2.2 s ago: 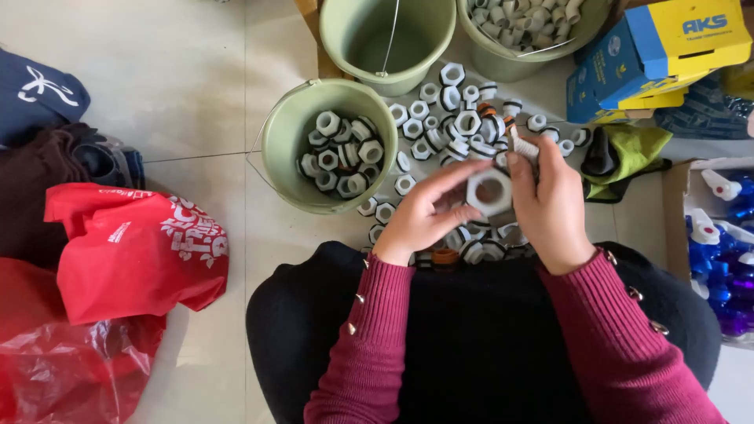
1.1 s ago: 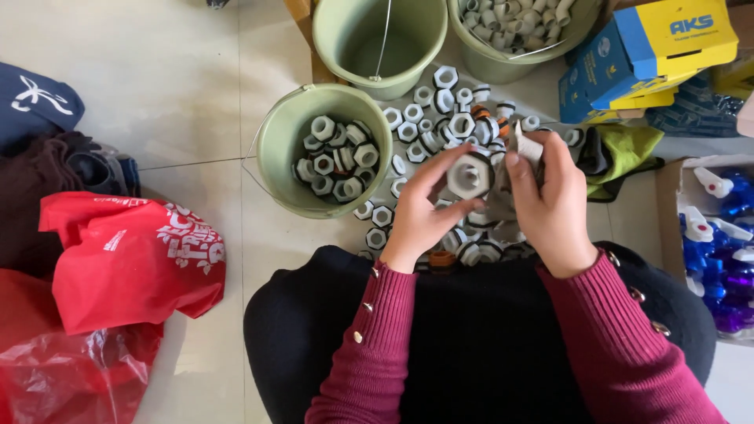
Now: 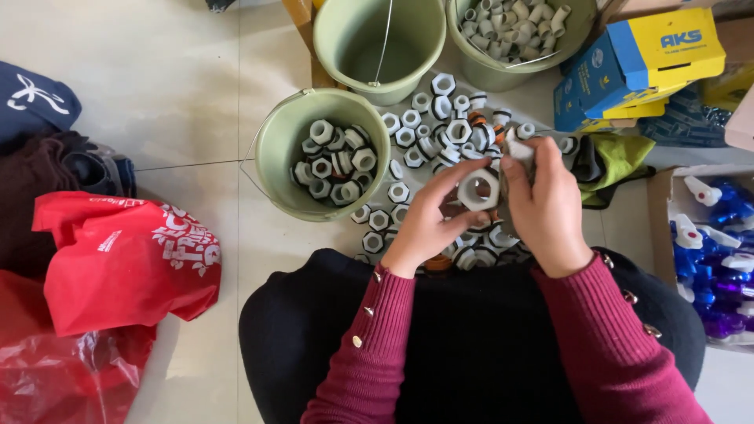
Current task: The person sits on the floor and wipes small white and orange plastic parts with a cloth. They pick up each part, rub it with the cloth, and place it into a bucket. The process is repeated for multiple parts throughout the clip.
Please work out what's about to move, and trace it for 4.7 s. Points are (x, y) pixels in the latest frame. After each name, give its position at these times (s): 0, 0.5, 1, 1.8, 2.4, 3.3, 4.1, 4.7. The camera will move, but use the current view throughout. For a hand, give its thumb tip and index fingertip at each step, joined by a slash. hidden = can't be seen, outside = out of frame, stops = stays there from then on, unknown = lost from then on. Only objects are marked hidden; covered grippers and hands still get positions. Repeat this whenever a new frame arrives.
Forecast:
white hex plastic fitting with black ring: (478, 190) (460, 188) (462, 187) (471, 185) (488, 201) (460, 179) (460, 186) (429, 190)
grey-beige wiping cloth: (511, 171) (488, 180) (488, 180) (501, 195) (521, 189) (506, 188) (475, 197) (486, 213)
left hand: (492, 215)/(482, 155) (484, 214)/(457, 147) (484, 206)/(455, 150) (486, 209)/(477, 162) (493, 225)/(490, 173) (478, 199)/(457, 146) (474, 202)/(467, 157) (400, 171)/(437, 163)
right hand: (504, 160)/(520, 149) (482, 187)/(486, 163) (483, 189)/(487, 167) (503, 183)/(512, 168) (521, 178)/(518, 166) (503, 194)/(498, 171) (470, 201)/(457, 185) (455, 223)/(448, 171)

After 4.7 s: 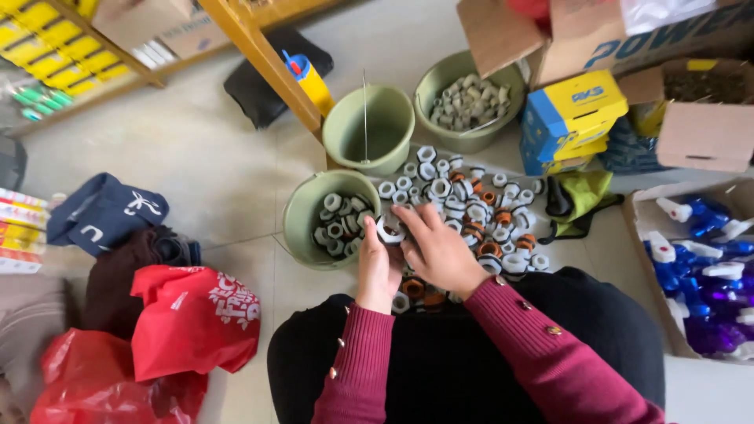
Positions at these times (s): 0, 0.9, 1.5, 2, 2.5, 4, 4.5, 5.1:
white hex plastic fitting with black ring: (390, 228) (404, 226) (405, 239) (406, 248) hidden (330, 203) stops
grey-beige wiping cloth: (431, 241) (442, 257) (406, 255) (425, 230) (450, 233) (402, 241) (419, 235) (441, 260)
white hex plastic fitting with black ring: hidden hidden hidden hidden hidden (395, 228) (407, 233) (419, 222)
left hand: (367, 215)/(395, 209) (389, 206)/(409, 209) (375, 212)/(400, 222) (374, 223)/(401, 229) (349, 207)/(335, 192) (371, 208)/(413, 226) (389, 216)/(419, 225) (431, 237)/(428, 212)
right hand: (404, 246)/(393, 208) (432, 214)/(431, 203) (399, 256)/(398, 249) (427, 231)/(429, 233) (467, 193)/(463, 195) (403, 252)/(390, 235) (425, 238)/(412, 237) (424, 227)/(424, 227)

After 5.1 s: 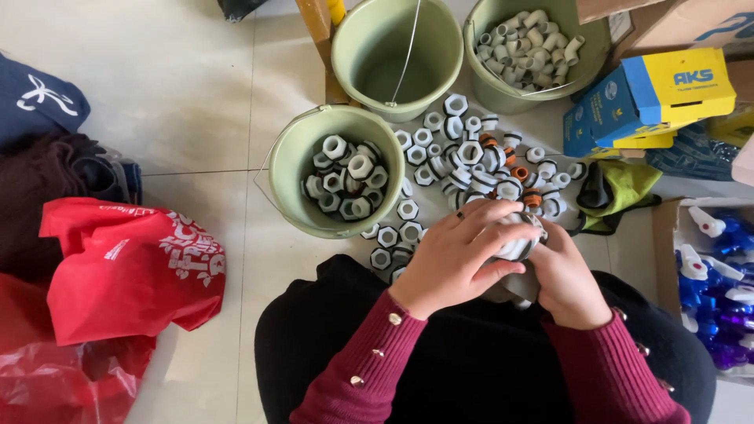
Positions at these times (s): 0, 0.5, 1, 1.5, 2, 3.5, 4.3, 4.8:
grey-beige wiping cloth: (518, 278) (521, 233) (529, 246) (529, 238) (537, 240) (536, 234) (535, 242) (521, 235)
white hex plastic fitting with black ring: (514, 237) (481, 214) (494, 238) (496, 227) (511, 247) (499, 242) (504, 254) (486, 231)
left hand: (526, 261)/(535, 229) (505, 242)/(483, 178) (512, 272)/(506, 209) (495, 247)/(505, 189) (501, 260)/(531, 215) (507, 276)/(512, 215) (509, 273)/(526, 233) (499, 257)/(497, 199)
right hand: (501, 228)/(497, 226) (508, 236)/(512, 231) (525, 223)/(520, 234) (517, 228)/(519, 222) (537, 217)/(535, 220) (528, 220)/(533, 232) (535, 213)/(535, 225) (508, 236)/(525, 233)

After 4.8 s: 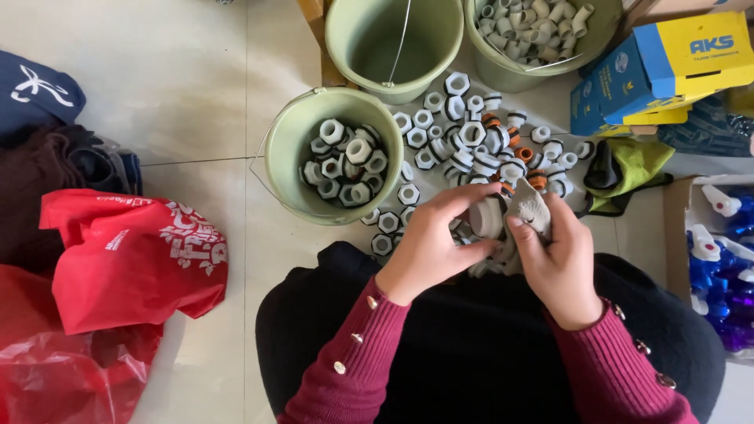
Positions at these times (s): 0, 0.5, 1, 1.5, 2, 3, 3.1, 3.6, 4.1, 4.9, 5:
grey-beige wiping cloth: (525, 219) (519, 211) (524, 206) (519, 229) (512, 222) (525, 228) (525, 225) (527, 212) (476, 203) (477, 227) (481, 238)
white hex plastic fitting with black ring: (488, 216) (480, 204) (490, 214) (495, 223) (479, 209) (502, 202) (497, 199) (502, 243) (462, 209) (460, 227) (460, 230)
left hand: (501, 243)/(498, 182) (490, 224)/(482, 172) (498, 228)/(499, 183) (485, 240)/(505, 181) (489, 223)/(482, 178) (482, 213)/(483, 171) (488, 224)/(490, 170) (498, 272)/(503, 209) (482, 237)/(472, 181) (476, 257)/(457, 210) (478, 257)/(458, 217)
right hand: (512, 220)/(529, 217) (501, 214)/(521, 206) (506, 185)/(524, 174) (520, 197)/(518, 230) (512, 210)/(513, 238) (532, 191)/(526, 182) (520, 197)/(518, 187) (516, 202)/(508, 208) (483, 230)/(483, 185) (478, 226)/(466, 211) (480, 224)/(469, 212)

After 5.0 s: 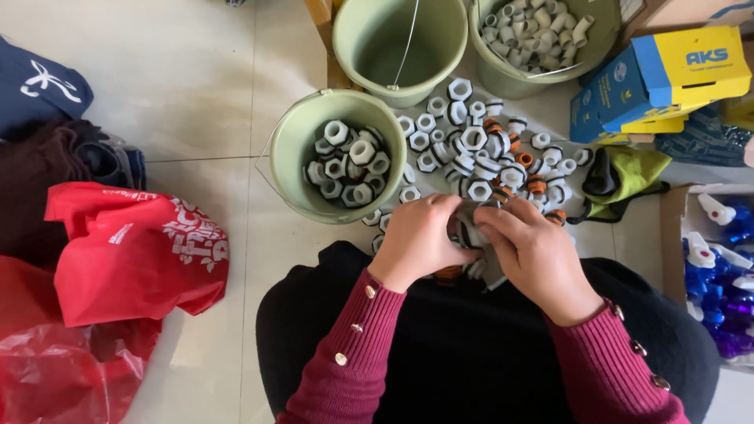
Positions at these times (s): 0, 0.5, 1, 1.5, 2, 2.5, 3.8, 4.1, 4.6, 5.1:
grey-beige wiping cloth: (483, 236) (499, 226) (497, 269) (507, 244) (519, 235) (547, 216) (478, 239) (498, 216) (483, 252) (481, 232)
white hex plastic fitting with black ring: (463, 228) (472, 217) (490, 225) (480, 211) (476, 198) (509, 239) (471, 199) (479, 208) (470, 198) (470, 199)
left hand: (480, 255)/(461, 216) (476, 245)/(465, 196) (478, 224)/(500, 214) (494, 225)/(492, 180) (497, 231)/(466, 160) (520, 262)/(523, 207) (466, 230)/(470, 172) (498, 230)/(485, 180) (472, 217)/(470, 171) (469, 221)/(469, 173)
right hand: (483, 223)/(472, 211) (494, 223)/(487, 207) (509, 211)/(488, 220) (470, 239)/(483, 225) (520, 219)/(519, 215) (539, 191)/(541, 194) (469, 231)/(466, 222) (501, 215)/(492, 197) (476, 232)/(479, 219) (479, 232)/(469, 212)

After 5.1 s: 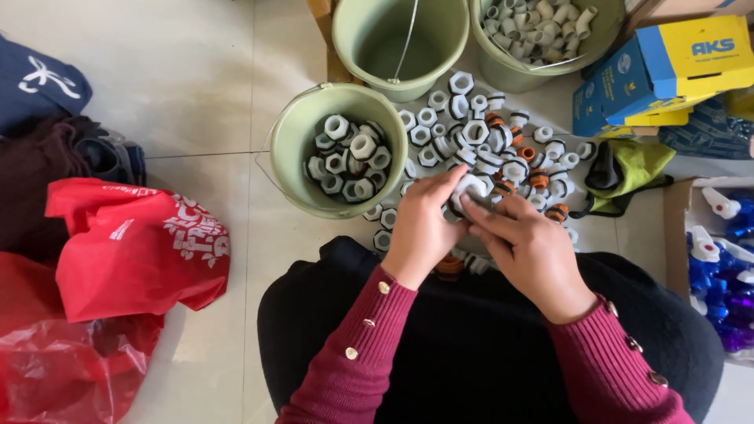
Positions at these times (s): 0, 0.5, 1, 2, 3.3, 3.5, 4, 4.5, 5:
grey-beige wiping cloth: (481, 226) (494, 215) (504, 253) (511, 236) (512, 235) (511, 237) (527, 235) (521, 251) (515, 237)
white hex plastic fitting with black ring: (469, 193) (475, 197) (501, 202) (482, 232) (485, 229) (485, 227) (495, 230) (490, 218) (341, 140)
left hand: (469, 216)/(468, 167) (472, 215)/(482, 168) (489, 201)/(515, 184) (497, 255)/(503, 205) (496, 249)/(510, 205) (487, 245)/(508, 201) (491, 254)/(513, 204) (501, 243)/(503, 194) (369, 148)/(313, 137)
right hand: (478, 226)/(468, 206) (501, 220)/(485, 214) (517, 201)/(500, 197) (501, 229)/(493, 222) (525, 224)/(509, 225) (516, 224)/(505, 220) (531, 205)/(525, 203) (524, 200)/(517, 203) (512, 204)/(508, 193)

